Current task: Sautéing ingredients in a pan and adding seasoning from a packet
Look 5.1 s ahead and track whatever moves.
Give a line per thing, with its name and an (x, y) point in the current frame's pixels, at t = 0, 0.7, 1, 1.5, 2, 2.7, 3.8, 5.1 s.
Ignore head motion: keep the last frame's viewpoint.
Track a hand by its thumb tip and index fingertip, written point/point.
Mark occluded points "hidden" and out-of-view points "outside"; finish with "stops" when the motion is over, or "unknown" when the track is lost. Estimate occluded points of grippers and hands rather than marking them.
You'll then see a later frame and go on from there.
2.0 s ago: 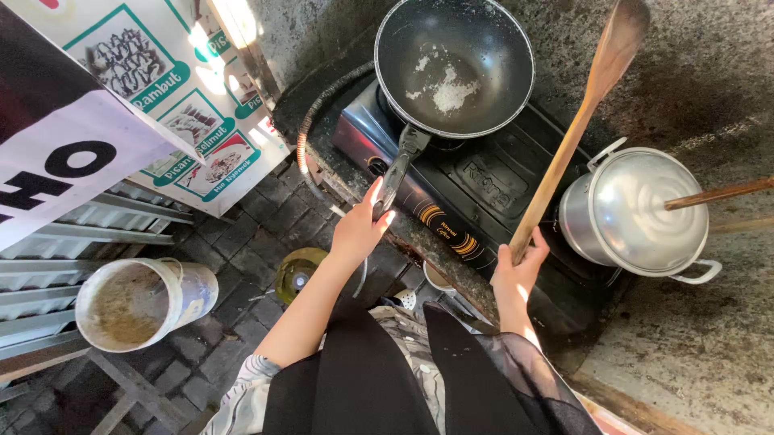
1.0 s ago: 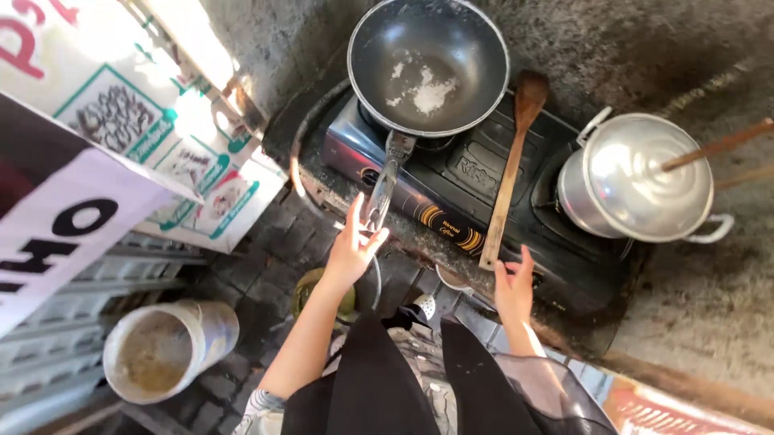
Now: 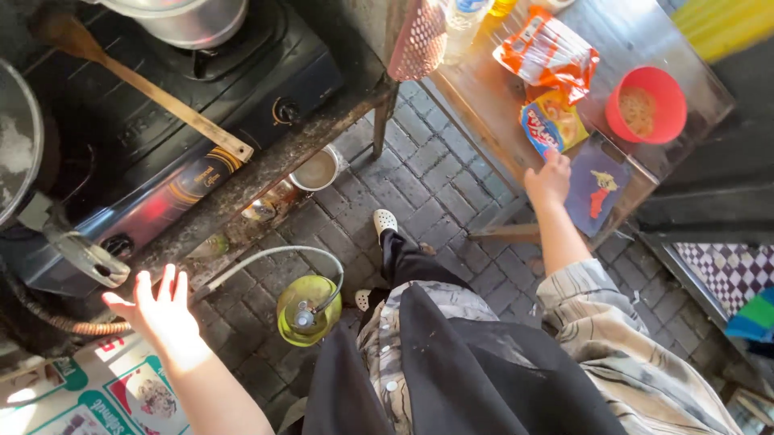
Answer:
yellow and blue margarine packet: (553, 124) (576, 126) (493, 135) (204, 246) outside outside outside outside
left hand: (140, 282)/(106, 291) (134, 289)/(95, 301) (170, 320)/(78, 359) (226, 270)/(216, 271) (47, 167)/(15, 162) (39, 147)/(15, 156) outside (1, 126)/outside
right hand: (530, 171)/(548, 152) (588, 158)/(594, 138) (523, 162)/(527, 167) (263, 204)/(267, 208) (85, 155)/(76, 132) (32, 151)/(32, 134) outside outside/(9, 122)

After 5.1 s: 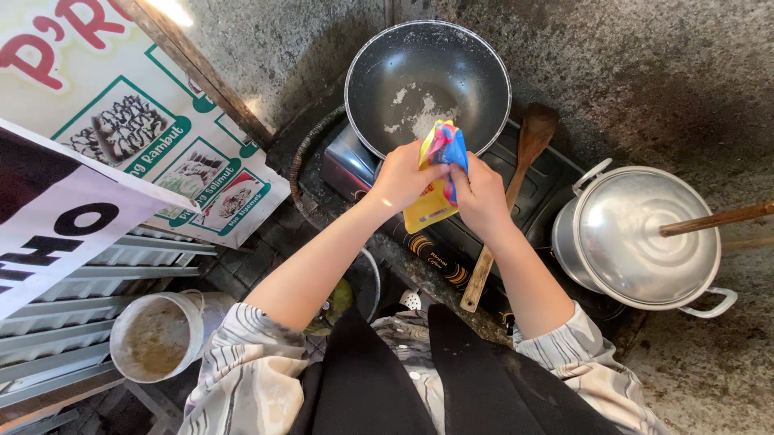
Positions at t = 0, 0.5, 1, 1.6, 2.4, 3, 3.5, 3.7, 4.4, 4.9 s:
yellow and blue margarine packet: (438, 169) (429, 118) (431, 103) (431, 103) (426, 101) (409, 112) (405, 103) (404, 101) (396, 77) (372, 120)
left hand: (447, 168)/(436, 155) (419, 118)/(415, 112) (420, 98)/(415, 97) (425, 92)/(422, 88) (424, 80)/(422, 82) (419, 94)/(413, 90) (418, 75)/(408, 78) (413, 72)/(410, 74) (390, 42)/(372, 9) (372, 116)/(362, 110)
right hand: (458, 166)/(452, 175) (428, 113)/(429, 119) (429, 106)/(422, 112) (429, 88)/(420, 97) (428, 92)/(418, 97) (415, 105)/(401, 112) (406, 100)/(390, 105) (407, 100)/(391, 103) (409, 92)/(398, 104) (395, 116)/(393, 134)

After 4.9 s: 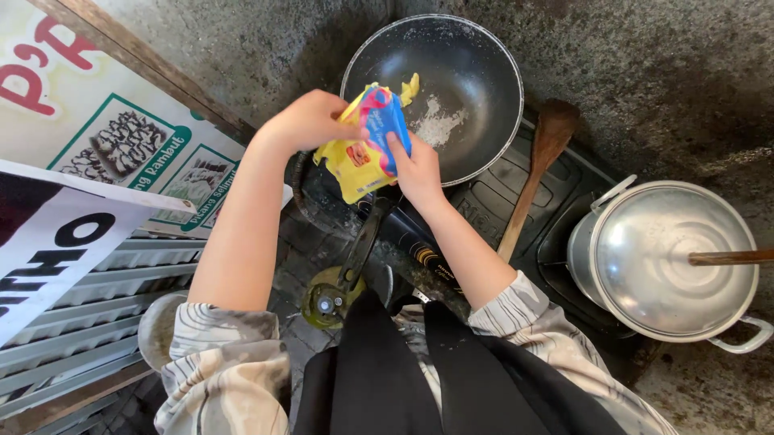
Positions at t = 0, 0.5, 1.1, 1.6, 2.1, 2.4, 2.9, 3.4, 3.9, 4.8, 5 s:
yellow and blue margarine packet: (365, 140) (407, 208) (424, 428) outside outside stops
green seasoning box: hidden hidden hidden hidden hidden hidden outside outside outside (189, 412) (213, 423)
left hand: (363, 140)/(354, 130) (389, 199)/(399, 182) (410, 378)/(418, 372) (406, 399)/(433, 384) (430, 390)/(450, 376) (423, 391)/(445, 374) (265, 394)/(272, 368) outside outside outside outside
right hand: (392, 132)/(390, 150) (415, 226)/(423, 208) outside/(448, 434) outside outside outside (474, 330)/(476, 334) (324, 322)/(326, 322) (355, 300)/(358, 296) outside outside

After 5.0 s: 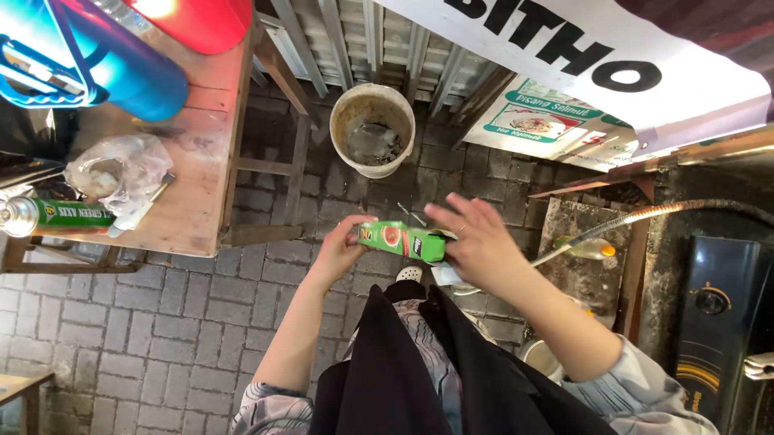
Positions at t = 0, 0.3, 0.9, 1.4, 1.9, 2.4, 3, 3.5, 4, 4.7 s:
green seasoning box: (399, 239) (373, 197) hidden hidden hidden hidden hidden hidden hidden hidden
silver foil sachet: (447, 274) (522, 197) (589, 274) (647, 368) outside outside outside outside outside outside
left hand: (377, 248)/(372, 222) (354, 221)/(344, 216) (473, 195)/(472, 188) (621, 359)/(612, 356) (645, 427)/(654, 398) outside/(674, 427) (619, 429)/(622, 431) (595, 394)/(600, 383) outside (576, 384)/(596, 383)
right hand: (448, 249)/(449, 251) (560, 209)/(553, 216) (621, 288)/(619, 286) (658, 404)/(657, 417) outside outside outside outside outside outside

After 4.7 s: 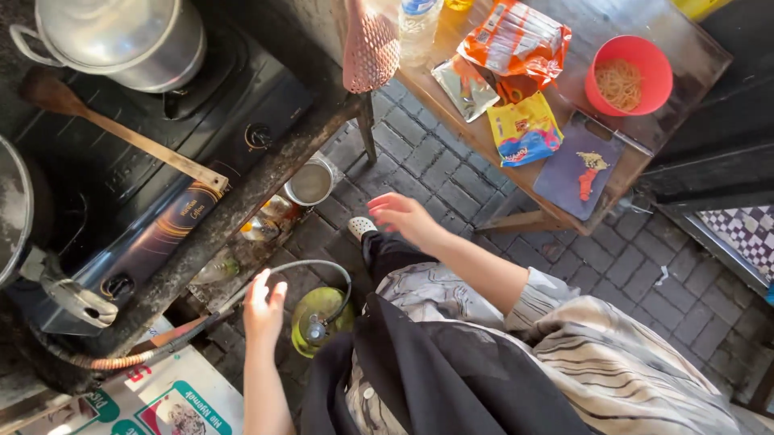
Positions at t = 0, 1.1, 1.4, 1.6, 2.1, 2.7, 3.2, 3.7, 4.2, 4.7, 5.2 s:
pink sausage slices: (587, 184) (587, 184) (587, 184) (587, 184) (581, 191) (557, 186) (589, 181) (533, 204) (535, 203) (546, 200) (498, 211)
left hand: (285, 286)/(268, 270) (291, 311)/(284, 303) (332, 322)/(323, 313) (361, 325)/(349, 318) (392, 327)/(378, 319) (441, 289)/(426, 280) (543, 182)/(547, 187) (533, 179)/(545, 185) (535, 180)/(550, 181) (550, 176)/(563, 181) (495, 187)/(511, 188)
right hand: (375, 214)/(369, 202) (574, 179)/(584, 178) (597, 184)/(601, 175) (616, 194)/(614, 182) (575, 205)/(572, 177) (552, 188)/(557, 184) (574, 187)/(579, 180) (596, 180)/(595, 169) (572, 185)/(571, 180) (593, 200)/(595, 191) (533, 216)/(530, 207)

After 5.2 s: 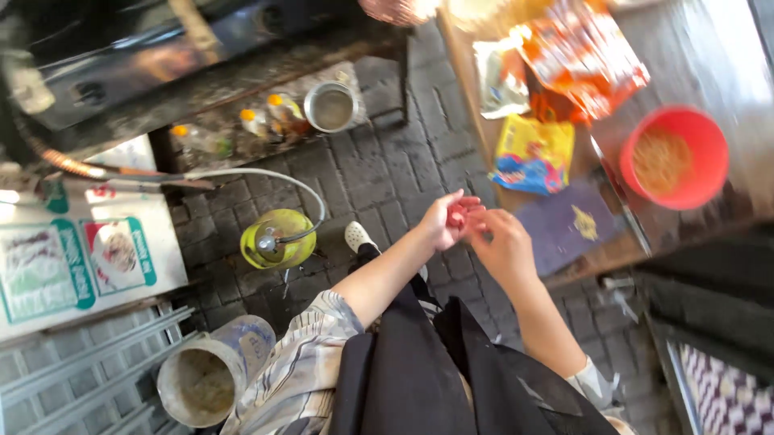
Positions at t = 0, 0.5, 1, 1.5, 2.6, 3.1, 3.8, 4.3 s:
wooden spatula: (193, 24) (193, 24) (193, 24) (193, 24) outside outside outside outside
pink sausage slices: (457, 216) (227, 102) outside outside stops
left hand: (464, 190)/(479, 199) (152, 77)/(162, 95) outside outside (112, 115)/(139, 113) (104, 107)/(138, 105) (91, 115)/(127, 115) outside/(29, 78)
right hand: (469, 231)/(470, 220) (353, 129)/(348, 117) (266, 56)/(270, 51) (211, 15)/(215, 11) outside outside outside outside

